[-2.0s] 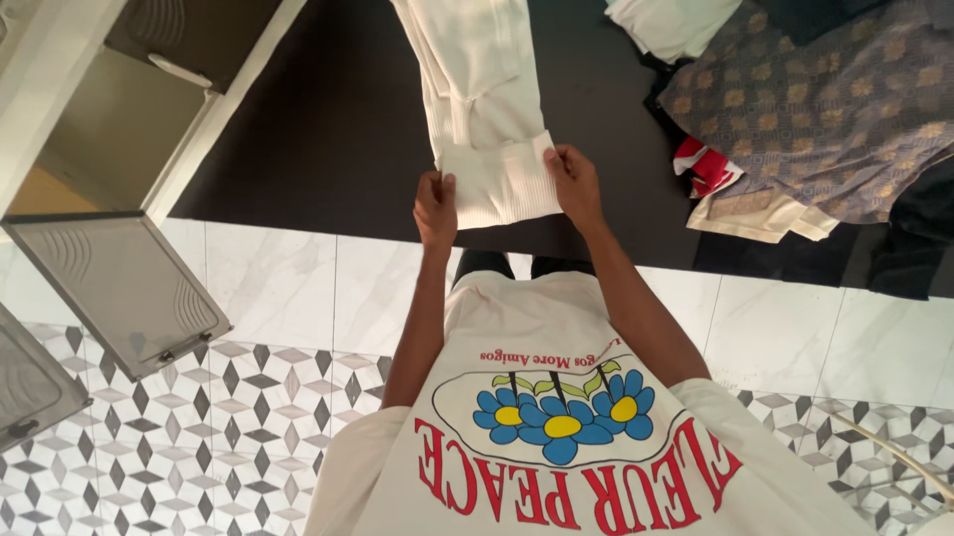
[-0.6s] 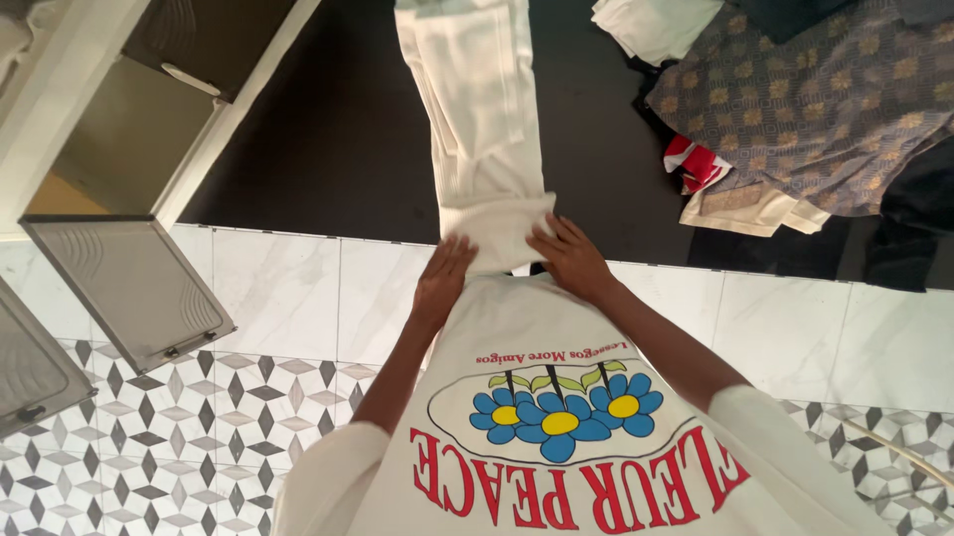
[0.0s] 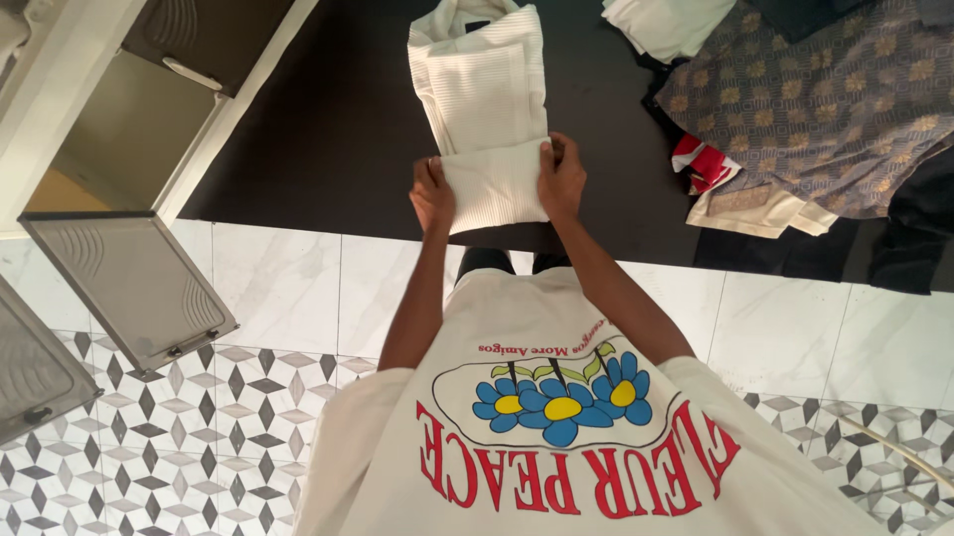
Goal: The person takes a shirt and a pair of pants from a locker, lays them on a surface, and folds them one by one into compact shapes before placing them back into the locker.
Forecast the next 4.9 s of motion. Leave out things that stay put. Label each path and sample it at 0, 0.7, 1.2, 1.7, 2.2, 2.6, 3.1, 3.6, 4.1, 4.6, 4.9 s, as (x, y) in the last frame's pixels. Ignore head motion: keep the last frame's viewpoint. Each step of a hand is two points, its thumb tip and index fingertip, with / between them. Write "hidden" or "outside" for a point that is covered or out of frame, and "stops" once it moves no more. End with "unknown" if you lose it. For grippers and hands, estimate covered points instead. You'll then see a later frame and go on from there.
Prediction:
white ribbed shirt: (484, 119) (489, 119) (482, 127) (483, 118) (486, 134) (484, 131) (512, 207) (508, 170) (506, 168) (511, 198) (517, 233)
left hand: (434, 160)/(434, 164) (440, 194)/(439, 206) (435, 220)/(433, 227) (504, 216)/(488, 172) (505, 254)/(476, 190) (486, 250)/(478, 197) (481, 315)/(484, 285) (458, 129)/(434, 131) (447, 128)/(440, 135) (505, 166)/(482, 144) (491, 219)/(466, 220)
right hand: (546, 145)/(552, 141) (557, 184)/(567, 187) (552, 203)/(559, 211) (503, 208)/(502, 170) (506, 245)/(514, 185) (525, 244)/(519, 194) (550, 308)/(544, 284) (552, 137)/(573, 129) (554, 132)/(566, 138) (572, 227)/(589, 218) (552, 238)/(565, 229)

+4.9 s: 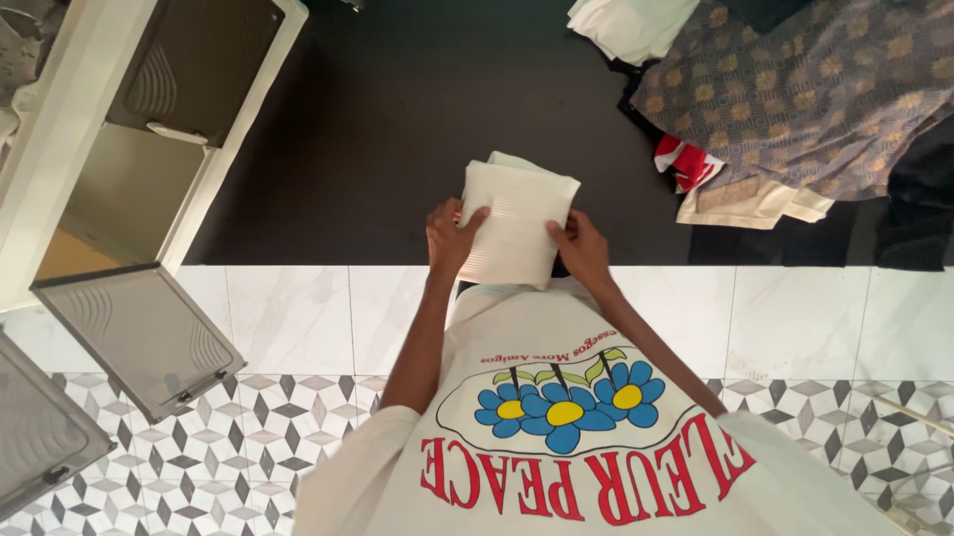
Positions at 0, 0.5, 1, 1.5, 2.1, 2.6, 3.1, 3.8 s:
white ribbed shirt: (516, 220) (511, 212) (511, 230) (496, 210) (500, 202) (504, 204) (504, 210) (497, 212)
left hand: (488, 209)/(465, 212) (477, 194)/(465, 204) (531, 183)/(513, 160) (447, 197)/(438, 211) (443, 182)/(441, 200) (445, 191)/(436, 205) (452, 214)/(440, 227) (439, 185)/(437, 194)
right hand: (550, 222)/(564, 213) (546, 206)/(557, 197) (541, 202)/(557, 174) (549, 200)/(559, 188) (535, 166)/(552, 165) (553, 152)/(559, 156) (544, 246)/(559, 249) (532, 215)/(549, 211)

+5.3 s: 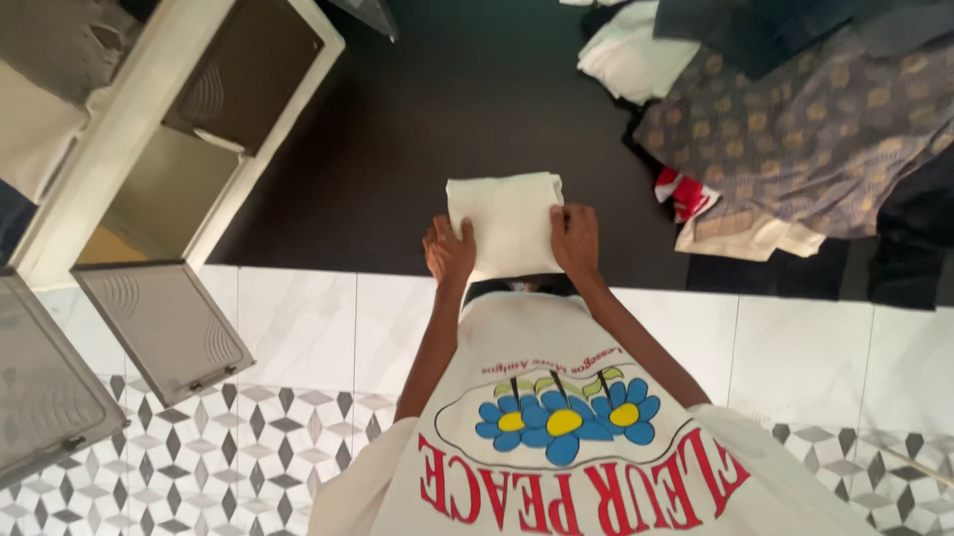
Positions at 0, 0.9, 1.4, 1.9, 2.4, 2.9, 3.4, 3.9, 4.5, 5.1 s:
white ribbed shirt: (507, 223) (515, 209) (517, 214) (518, 214) (538, 229) (503, 254) (427, 275) (324, 240) (281, 176) (267, 156)
left hand: (465, 213)/(448, 216) (454, 189)/(446, 197) (481, 246)/(471, 258) (484, 223)/(450, 219) (500, 233)/(498, 237) (456, 318)/(450, 272) (411, 335)/(386, 311) (265, 305)/(243, 275) (198, 191)/(171, 196) (215, 174)/(197, 174)
right hand: (551, 204)/(557, 210) (570, 152)/(566, 162) (572, 216)/(574, 231) (558, 215)/(595, 197) (559, 227)/(572, 206) (535, 245)/(534, 218) (488, 276)/(468, 247) (386, 246)/(371, 220) (261, 161)/(264, 88) (221, 120)/(214, 92)

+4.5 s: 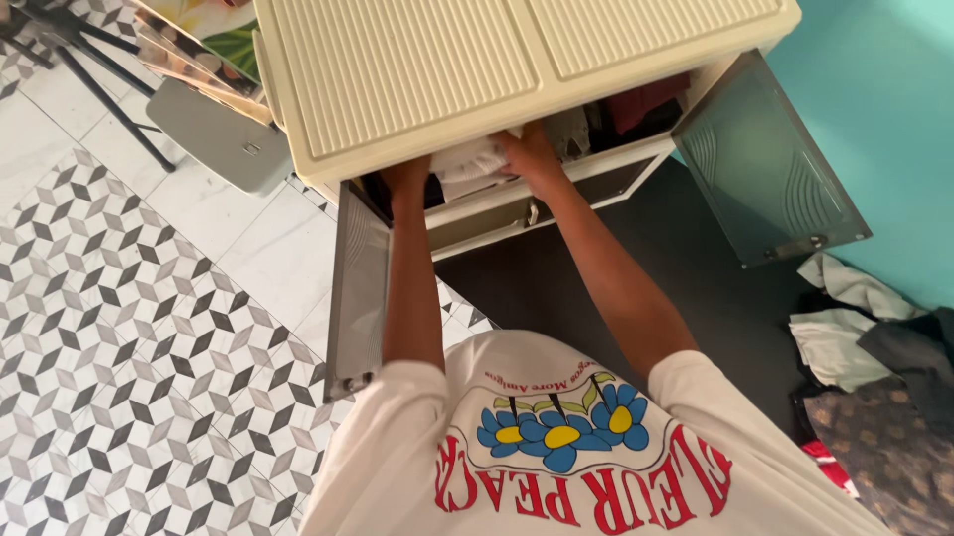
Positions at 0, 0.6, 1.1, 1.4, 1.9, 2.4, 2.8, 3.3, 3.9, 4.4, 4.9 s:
white ribbed shirt: (467, 155) (469, 139) (472, 134) (480, 132) (444, 83) stops
dark navy shorts: (917, 357) (917, 357) (917, 357) (917, 357) (917, 357) (917, 357) (917, 357) (917, 357) outside outside (864, 422)
left hand: (423, 121)/(401, 110) (437, 122)/(425, 113) (443, 143)/(425, 128) (432, 149)/(429, 134) (548, 311)/(546, 297) (585, 402)/(582, 386) (641, 443)/(646, 425) (818, 458)/(860, 448) (911, 463)/(951, 449) (943, 478)/outside (690, 385)/(669, 386)
right hand: (496, 134)/(525, 104) (497, 98)/(501, 84) (508, 112)/(520, 97) (522, 117)/(532, 106) (569, 275)/(580, 266) (615, 428)/(631, 415) (695, 475)/(714, 466) (854, 495)/(884, 492) outside outside outside/(949, 360)

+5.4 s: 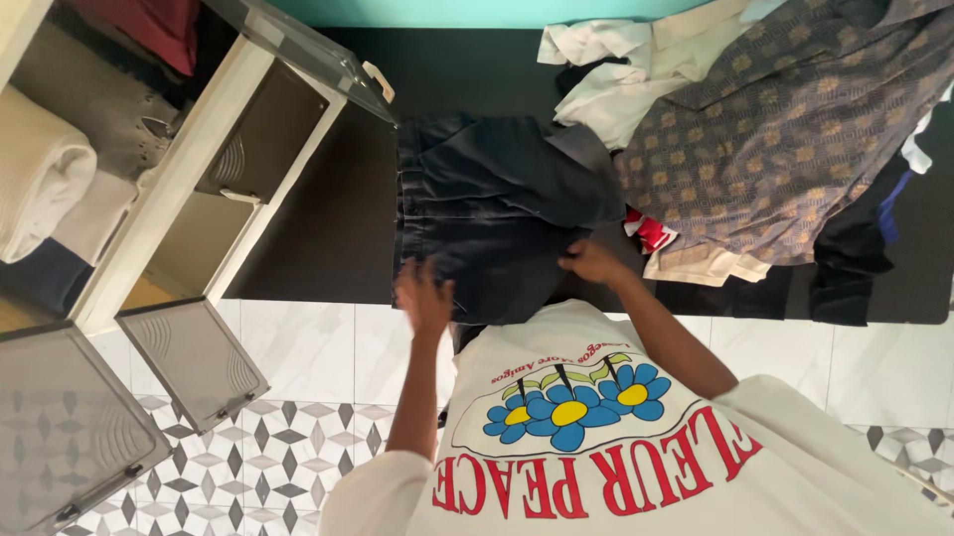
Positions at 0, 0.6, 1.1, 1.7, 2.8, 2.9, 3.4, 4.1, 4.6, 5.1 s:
dark navy shorts: (499, 216) (471, 211) (481, 217) (481, 213) (470, 216) (472, 221) (474, 216) (464, 206) (455, 207) (453, 206)
left hand: (448, 283)/(427, 259) (457, 271)/(429, 246) (449, 281)/(425, 245) (412, 289)/(391, 265) (416, 229)/(391, 204) (421, 210)/(397, 183) (421, 188)/(404, 158) (445, 258)/(442, 227) (455, 274)/(454, 239) (459, 271)/(452, 242)
right hand: (555, 259)/(568, 245) (528, 226)/(527, 221) (570, 246)/(582, 245) (581, 270)/(598, 280) (554, 185)/(566, 167) (527, 170)/(538, 147) (497, 167)/(499, 135) (476, 143)/(470, 115) (471, 179)/(461, 155) (492, 164)/(497, 138)

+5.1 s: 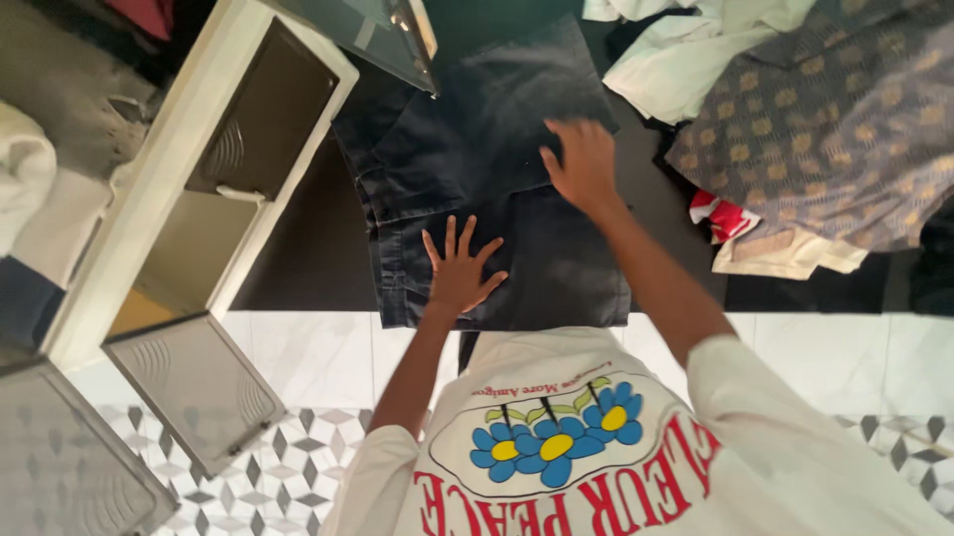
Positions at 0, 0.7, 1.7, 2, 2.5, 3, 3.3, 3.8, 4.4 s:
dark navy shorts: (489, 191) (484, 188) (470, 212) (474, 225) (493, 215) (470, 202) (495, 214) (492, 209) (492, 196)
left hand: (505, 272)/(495, 239) (552, 199)/(552, 162) (408, 338)/(412, 311) (409, 362)/(417, 339) (350, 274)/(351, 275) (369, 253)/(354, 258) (374, 236)/(366, 242) (360, 200)/(361, 201) (353, 177)/(336, 178)
right hand: (543, 154)/(550, 124) (612, 283)/(623, 285) (625, 314)/(624, 289) (647, 325)/(643, 309) (630, 151)/(640, 141) (581, 183)/(600, 163) (613, 203)/(636, 188) (584, 154)/(611, 135) (603, 118)/(625, 113)

